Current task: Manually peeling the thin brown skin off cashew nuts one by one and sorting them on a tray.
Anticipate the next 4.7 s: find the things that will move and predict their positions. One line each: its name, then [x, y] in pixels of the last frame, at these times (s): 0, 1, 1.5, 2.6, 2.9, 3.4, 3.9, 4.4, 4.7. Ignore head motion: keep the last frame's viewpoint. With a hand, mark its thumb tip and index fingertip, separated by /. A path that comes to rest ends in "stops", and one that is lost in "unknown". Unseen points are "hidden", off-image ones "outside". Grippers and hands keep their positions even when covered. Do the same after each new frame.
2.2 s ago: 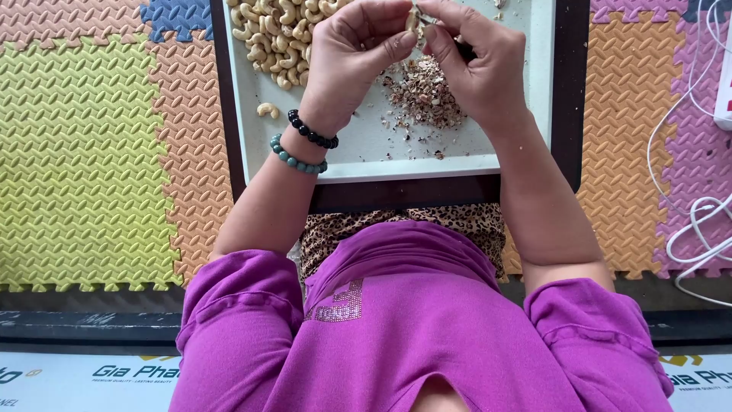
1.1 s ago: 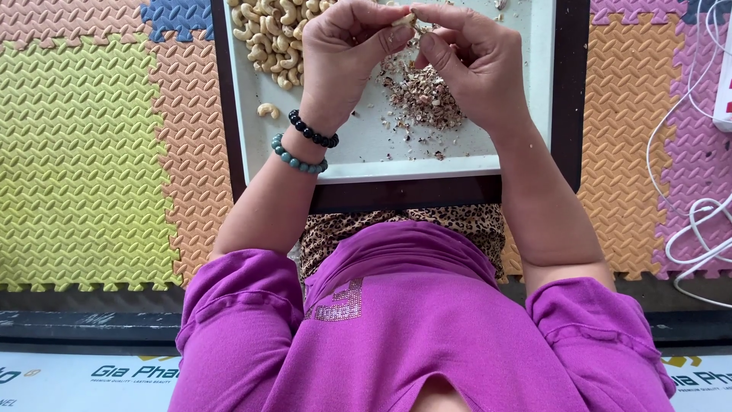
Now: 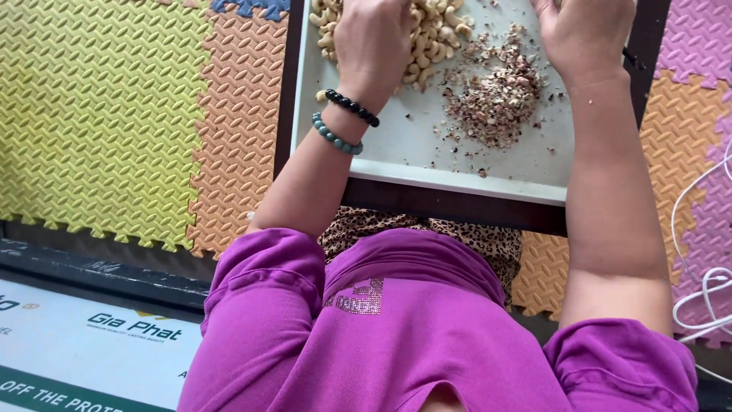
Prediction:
small black-handled peeling knife: [627, 55] [571, 63] [533, 68] [529, 70] [595, 105] [583, 113] [532, 59] [528, 66] [578, 116]
left hand: [406, 4]/[406, 6] [475, 43]/[489, 12] [474, 43]/[482, 12] [471, 44]/[480, 18] [469, 37]/[477, 15] [478, 44]/[479, 16] [473, 36]/[487, 14] [477, 42]/[486, 15] [473, 43]/[479, 19]
right hand: outside/[561, 5] [547, 12]/[531, 12] [493, 47]/[506, 10] [486, 49]/[499, 16] [498, 37]/[500, 9] [495, 36]/[499, 7] [502, 36]/[502, 14] [489, 44]/[502, 8] [493, 38]/[496, 9]

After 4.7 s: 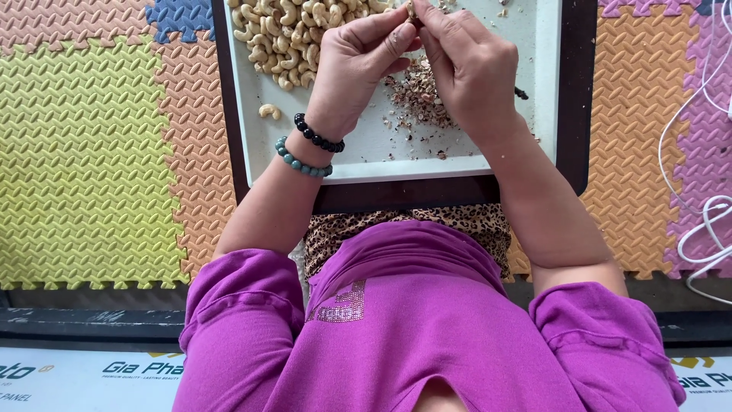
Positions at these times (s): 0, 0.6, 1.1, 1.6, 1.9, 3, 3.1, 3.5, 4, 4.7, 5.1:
small black-handled peeling knife: [519, 93] [465, 48] [456, 50] [462, 51] stops
left hand: [406, 36]/[409, 10] [398, 18]/[409, 4] [401, 19]/[410, 12] [398, 21]/[410, 14] [399, 22]/[410, 17] [401, 24]/[410, 21] [401, 26]/[410, 21] [399, 22]/[408, 14] [399, 25]/[408, 15] [394, 20]/[401, 5] [413, 38]/[408, 20]
right hand: [422, 28]/outside [431, 24]/outside [423, 31]/[417, 8] [422, 34]/[417, 8] [423, 38]/[417, 11] [422, 43]/[418, 20] [421, 44]/[416, 21] [427, 37]/[417, 6] [429, 27]/[423, 5] [425, 31]/[420, 11] [423, 36]/outside

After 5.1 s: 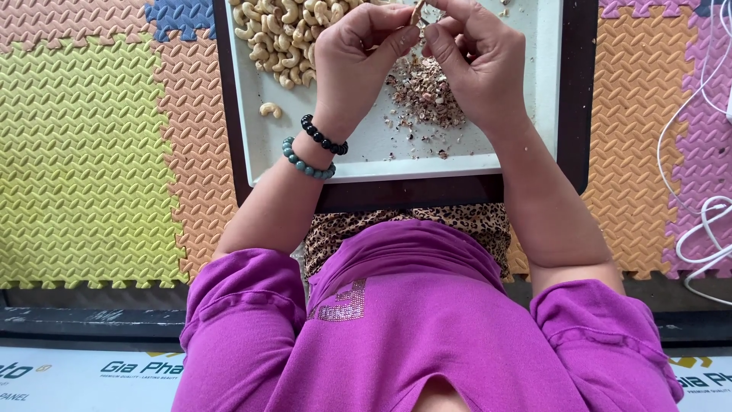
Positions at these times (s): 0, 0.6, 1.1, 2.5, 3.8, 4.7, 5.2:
small black-handled peeling knife: [467, 53] [464, 52] [472, 38] [463, 52] [459, 18] [457, 52] [459, 54]
cashew nut with brown skin: hidden hidden hidden [338, 23] [417, 20] [407, 16] [408, 18]
left hand: [414, 37]/[409, 19] [414, 35]/[411, 23] [416, 34]/[410, 27] [414, 39]/[409, 30] [411, 35]/[413, 0] stops
right hand: [424, 35]/outside [424, 28]/[424, 2] [437, 22]/outside [427, 36]/[423, 7] [429, 20]/[423, 5] [419, 34]/[419, 6] [419, 38]/[419, 7]

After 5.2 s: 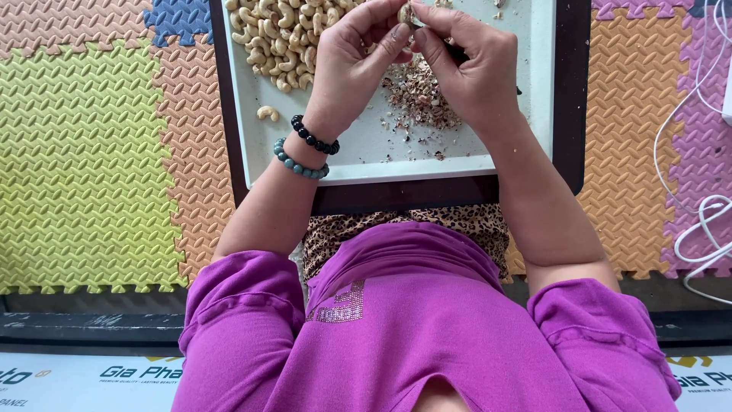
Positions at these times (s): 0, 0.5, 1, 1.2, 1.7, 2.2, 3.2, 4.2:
right hand: [416, 36]/[416, 5] [420, 26]/[418, 5] [417, 34]/[417, 9] [418, 29]/[418, 10] [413, 37]/[416, 2] [422, 32]/[421, 4] [417, 37]/[419, 1] [430, 23]/outside

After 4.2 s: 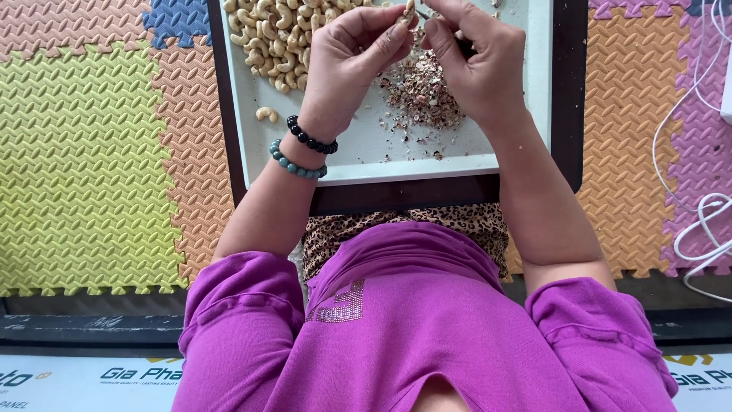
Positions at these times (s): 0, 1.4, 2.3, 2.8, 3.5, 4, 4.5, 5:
right hand: [426, 24]/outside [426, 24]/[418, 3] [412, 40]/outside [417, 32]/outside [416, 40]/[409, 17] [416, 30]/[410, 4] [419, 32]/outside [419, 30]/[415, 5]

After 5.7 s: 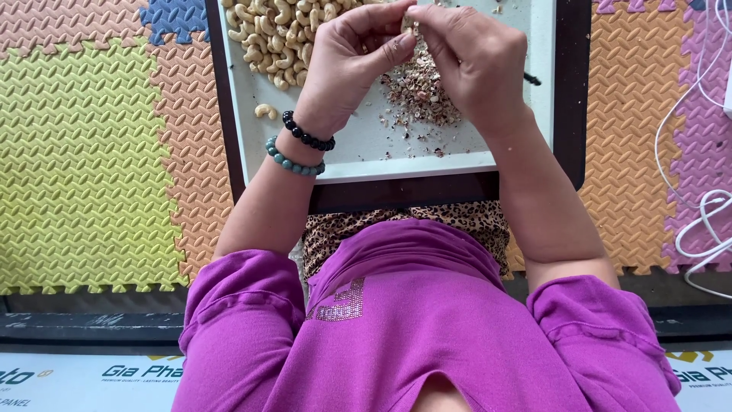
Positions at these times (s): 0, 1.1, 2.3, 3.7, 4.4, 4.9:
small black-handled peeling knife: [530, 78] [459, 52] [458, 55] [462, 45] [464, 45] hidden
left hand: [409, 46]/[409, 7] [408, 42]/[406, 6] [381, 12]/[390, 7] [402, 34]/[408, 6] [402, 35]/[409, 7] outside/[330, 6]
right hand: [416, 25]/[412, 8] [411, 43]/[421, 1] [411, 41]/[408, 10] [422, 23]/[420, 6] [423, 24]/[425, 0] outside/[513, 2]

